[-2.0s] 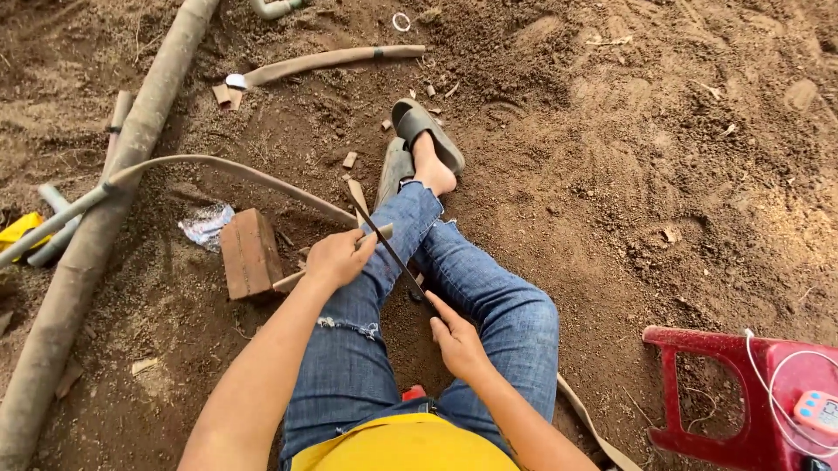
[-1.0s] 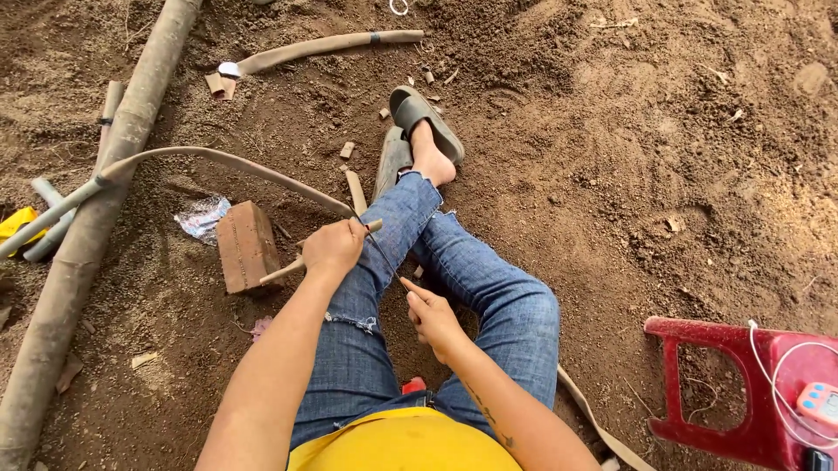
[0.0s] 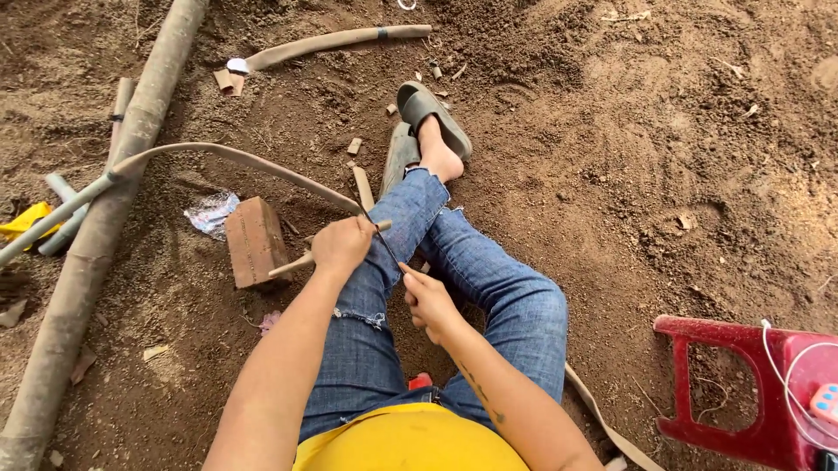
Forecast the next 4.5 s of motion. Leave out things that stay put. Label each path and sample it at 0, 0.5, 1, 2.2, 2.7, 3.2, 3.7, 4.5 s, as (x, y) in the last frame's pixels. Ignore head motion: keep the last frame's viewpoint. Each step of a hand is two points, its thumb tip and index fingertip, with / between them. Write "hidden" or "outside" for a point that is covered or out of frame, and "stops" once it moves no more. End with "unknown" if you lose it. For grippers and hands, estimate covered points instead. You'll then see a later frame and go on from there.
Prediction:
right hand: (410, 280)/(403, 268) (410, 288)/(402, 275) (420, 300)/(410, 287) (413, 287)/(403, 273) (409, 286)/(401, 273) (418, 295)/(407, 282) (420, 297)/(409, 285) (420, 298)/(414, 285)

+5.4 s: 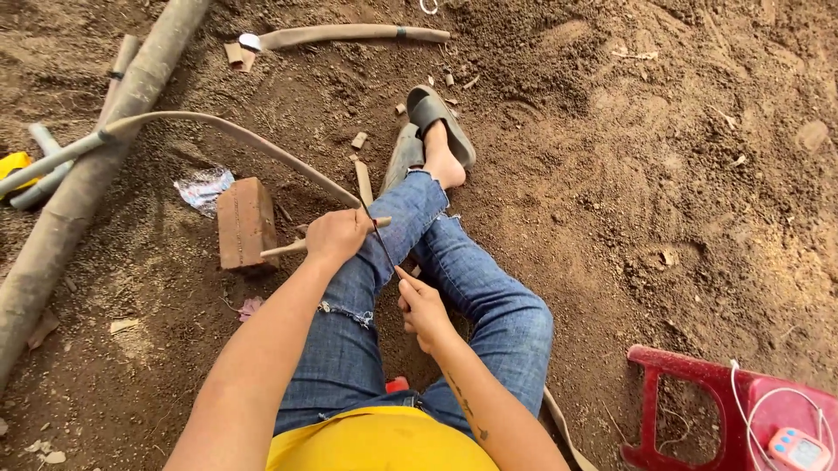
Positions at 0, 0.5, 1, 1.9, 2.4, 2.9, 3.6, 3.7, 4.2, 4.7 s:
thin hacksaw blade: (385, 249) (387, 244) (381, 242) (391, 260) (391, 268) (391, 271) (385, 254) (382, 246) (403, 272) (405, 266)
left hand: (361, 215)/(359, 233) (367, 215)/(364, 234) (363, 216)/(360, 235) (355, 215)/(355, 230) (350, 211)/(351, 231) (344, 209)/(350, 228) (357, 212)/(355, 236) (354, 212)/(353, 234) (359, 201)/(351, 223) (356, 234)/(351, 212)
right hand: (406, 284)/(399, 271) (410, 288)/(403, 274) (409, 296)/(402, 281) (423, 322)/(413, 305) (422, 323)/(414, 307) (422, 324)/(412, 308) (414, 301)/(405, 288) (406, 289)/(398, 276) (425, 338)/(421, 326) (437, 328)/(435, 308)

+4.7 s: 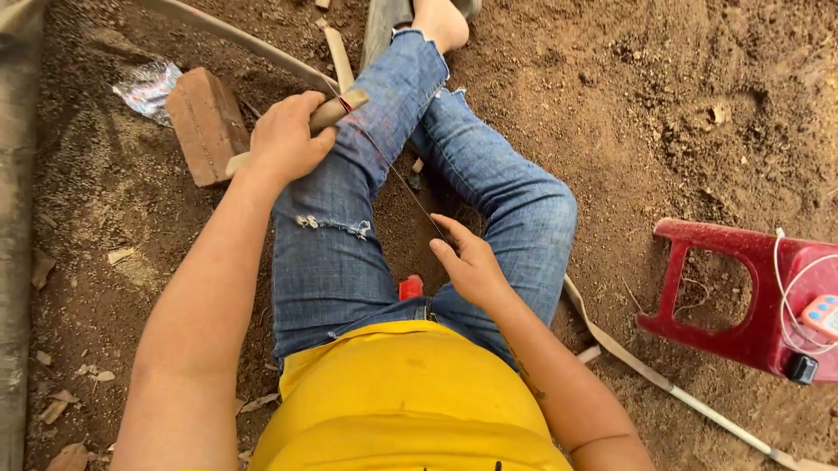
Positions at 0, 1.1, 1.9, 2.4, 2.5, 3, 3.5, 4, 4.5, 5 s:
thin hacksaw blade: (395, 171) (418, 147) (418, 188) (398, 178) (397, 176) (395, 179) (392, 193) (377, 173) (366, 207) (370, 169)
short piece of tan flat hose: (297, 132) (325, 134) (308, 133) (290, 135) (293, 142) (286, 153) stops
left hand: (330, 134)/(321, 103) (366, 127)/(359, 111) (358, 135)/(333, 121) (341, 137)/(333, 118) (341, 137)/(332, 123) (343, 149)/(324, 145) (336, 157)/(318, 156) (337, 156)/(323, 155) (333, 158)/(324, 155) (341, 160)/(325, 154)
right hand: (438, 243)/(435, 218) (472, 242)/(463, 214) (451, 260)/(442, 230) (446, 262)/(436, 235) (447, 261)/(434, 235) (449, 260)/(433, 237) (443, 271)/(430, 245) (423, 248)/(411, 223) (405, 282)/(393, 254) (411, 231)/(401, 210)

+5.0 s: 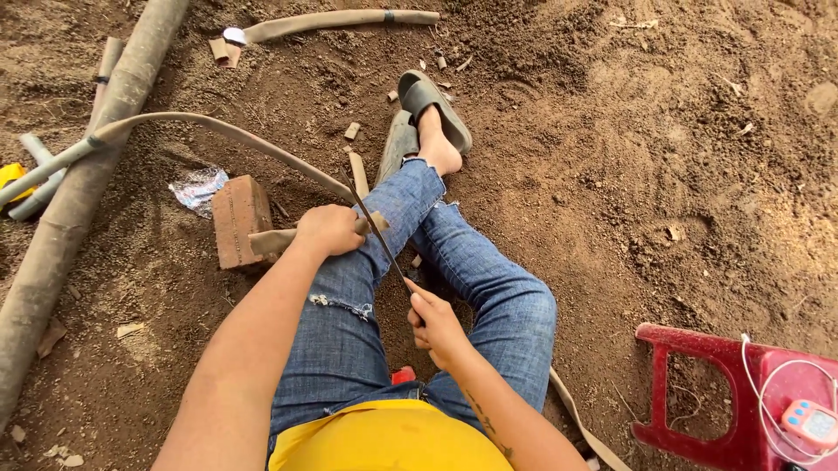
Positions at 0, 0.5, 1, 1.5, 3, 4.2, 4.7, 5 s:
thin hacksaw blade: (385, 246) (384, 243) (391, 250) (397, 262) (386, 249) (380, 260) (373, 243) (387, 259)
right hand: (417, 298)/(408, 280) (418, 298)/(408, 282) (426, 310)/(416, 293) (434, 325)/(423, 307) (416, 300)/(408, 283) (407, 313)/(400, 293) (397, 292)/(388, 276) (420, 312)/(409, 296)

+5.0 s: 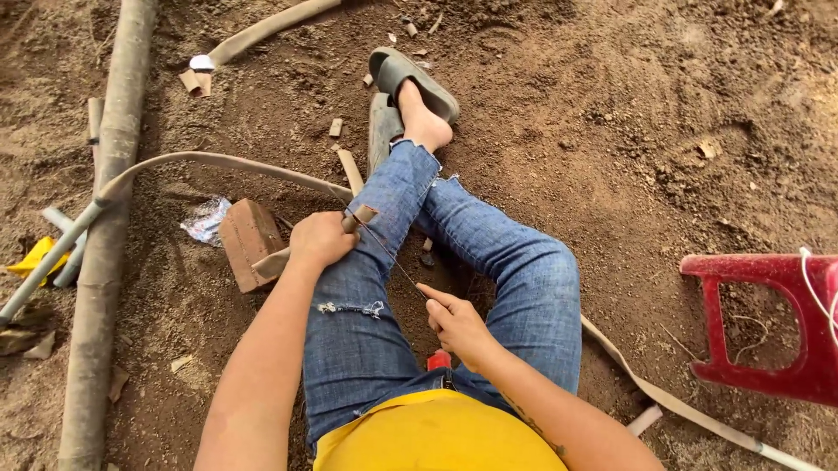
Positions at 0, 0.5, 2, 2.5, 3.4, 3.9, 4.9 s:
thin hacksaw blade: (390, 255) (400, 268) (361, 207) (359, 208) (396, 252) (397, 258) (384, 244)
left hand: (349, 238)/(340, 237) (353, 234)/(343, 235) (355, 222)/(333, 227) (350, 221)/(337, 224) (363, 228)/(350, 230) stops
right hand: (433, 302)/(421, 287) (445, 319)/(431, 301) (406, 271)/(395, 255) (405, 267)/(395, 251) (431, 291)/(421, 278) (436, 306)/(425, 290) (421, 291)/(410, 275)

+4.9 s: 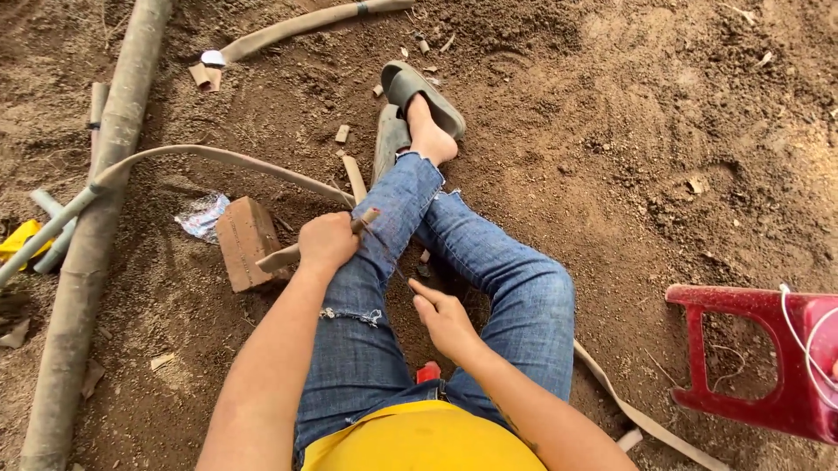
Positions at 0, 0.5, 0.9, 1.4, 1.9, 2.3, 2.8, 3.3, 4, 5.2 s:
thin hacksaw blade: (385, 251) (380, 244) (372, 235) (378, 239) (391, 261) (398, 260) (417, 258) (408, 259) (399, 245) (452, 203)
short piece of tan flat hose: (319, 243) (318, 241) (315, 242) (320, 239) (313, 241) (316, 243) (322, 238) (325, 231) (324, 225) (297, 207)
left hand: (358, 233)/(344, 234) (350, 234)/(340, 233) (351, 236)/(340, 235) (355, 236)/(347, 236) (347, 234)/(338, 232) (351, 229)/(340, 231) (362, 228)/(349, 214) (363, 221)/(350, 203) (366, 217)/(351, 205) (309, 195)/(311, 192)
right hand: (418, 300)/(408, 284) (412, 294)/(402, 277) (409, 286)/(398, 270) (416, 290)/(406, 274) (429, 306)/(417, 291) (433, 300)/(422, 285) (448, 314)/(438, 291) (442, 319)/(432, 297) (433, 301)/(424, 281) (459, 263)/(453, 261)

